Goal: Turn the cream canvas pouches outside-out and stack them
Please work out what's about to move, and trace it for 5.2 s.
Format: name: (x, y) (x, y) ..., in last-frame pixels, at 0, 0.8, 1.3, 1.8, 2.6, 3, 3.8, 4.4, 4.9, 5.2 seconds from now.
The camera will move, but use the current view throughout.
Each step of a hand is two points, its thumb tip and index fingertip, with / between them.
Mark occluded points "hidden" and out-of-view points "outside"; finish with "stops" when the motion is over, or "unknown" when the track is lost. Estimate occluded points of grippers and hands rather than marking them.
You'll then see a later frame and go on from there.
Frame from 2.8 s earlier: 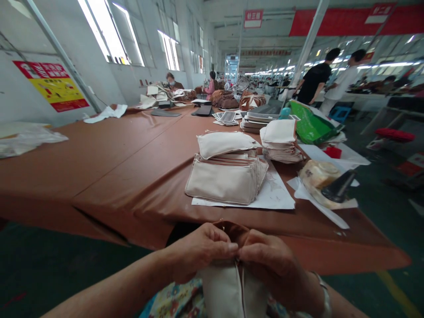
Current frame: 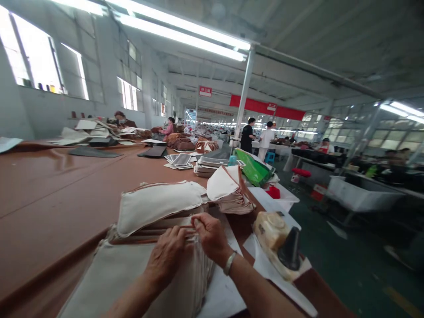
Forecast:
right hand: (195, 222)/(190, 224) (150, 266)/(151, 253) unknown

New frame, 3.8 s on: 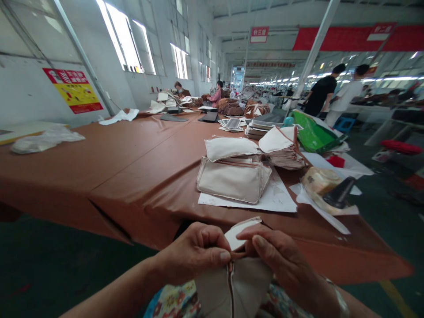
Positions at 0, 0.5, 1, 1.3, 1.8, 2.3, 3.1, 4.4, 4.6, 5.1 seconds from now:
cream canvas pouch with brown trim: (233, 283) (236, 288) (234, 282) (220, 286) (199, 285) (208, 277) (230, 276) (230, 281) (233, 283) (233, 285)
left hand: (233, 258)/(227, 264) (240, 266)/(231, 274) (224, 254)/(215, 265) (228, 249)/(224, 257) (207, 265)/(186, 263) (206, 269)/(210, 256) (228, 247)/(214, 260) (234, 257)/(226, 265) (231, 255)/(227, 265) (234, 258)/(228, 263)
right hand: (255, 245)/(240, 246) (247, 252)/(248, 274) (246, 263)/(263, 275) (237, 252)/(244, 263) (234, 277)/(221, 243) (223, 266)/(225, 254) (236, 239)/(241, 251) (237, 248)/(244, 264) (237, 246)/(242, 260) (235, 255)/(240, 262)

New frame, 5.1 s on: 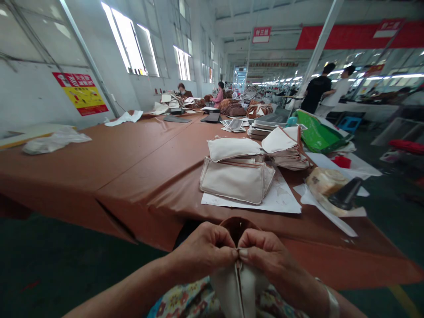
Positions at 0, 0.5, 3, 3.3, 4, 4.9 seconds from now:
cream canvas pouch with brown trim: (237, 284) (233, 293) (238, 176) (282, 132) stops
bunch of cream canvas pouches: (234, 148) (234, 148) (234, 148) (234, 148) (230, 146) (217, 122)
left hand: (238, 257)/(232, 262) (231, 267)/(234, 274) unknown
right hand: (239, 255)/(244, 261) (247, 265)/(241, 275) (271, 152)/(267, 154) (279, 143)/(280, 140) (238, 170)/(237, 162) (241, 170)/(240, 161)

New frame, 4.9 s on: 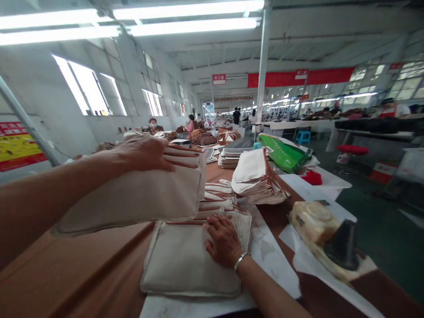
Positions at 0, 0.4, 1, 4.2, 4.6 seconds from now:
bunch of cream canvas pouches: (139, 193) (87, 288) (161, 241) outside outside
left hand: (178, 167)/(167, 149) (145, 218)/(143, 186) (184, 248)/(183, 227) (59, 203)/(65, 184) outside
right hand: (207, 243)/(204, 226) (233, 224)/(233, 215) (239, 189)/(237, 182) unknown

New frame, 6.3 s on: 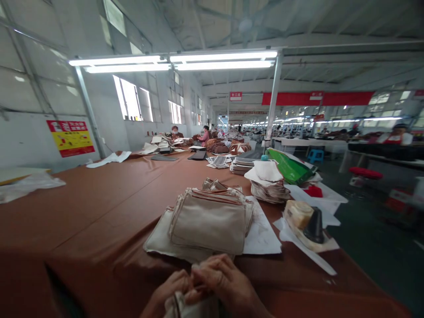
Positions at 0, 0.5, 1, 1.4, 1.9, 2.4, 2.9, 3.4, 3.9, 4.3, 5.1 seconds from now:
cream canvas pouch with brown trim: (192, 305) (186, 315) outside outside outside outside outside outside outside outside outside
right hand: (199, 300)/(188, 273) (206, 285)/(199, 280) (221, 286)/(214, 293) (219, 304)/(212, 312) (216, 296)/(219, 308) (212, 287)/(218, 292) (215, 291)/(220, 293) (215, 291)/(219, 292) (217, 297)/(218, 302) (222, 312)/outside (214, 311)/outside

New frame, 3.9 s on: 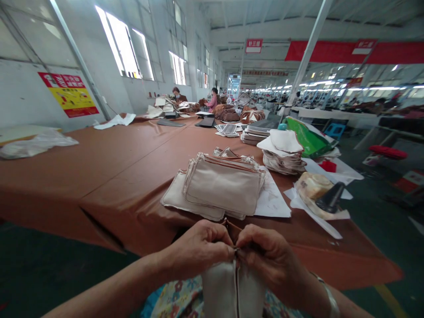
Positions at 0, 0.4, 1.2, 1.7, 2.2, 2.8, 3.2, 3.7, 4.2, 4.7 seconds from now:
cream canvas pouch with brown trim: (234, 288) (231, 300) (237, 316) (238, 315) outside outside (196, 307) (227, 295) (233, 291) (234, 294)
left hand: (232, 254)/(232, 263) (243, 252)/(214, 266) (243, 271)/(230, 284) (207, 274)/(191, 276) (171, 277)/(158, 275) (215, 236)/(205, 257) (213, 216)/(209, 243) (226, 275)/(225, 266) (236, 271)/(231, 269) (237, 267)/(231, 269)
right hand: (242, 253)/(243, 258) (247, 266)/(237, 274) (247, 271)/(256, 287) (258, 269)/(269, 284) (252, 280)/(263, 280) outside/(180, 275) (208, 261)/(215, 268) (232, 246)/(239, 264) (238, 249)/(243, 266) (238, 248)/(244, 267)

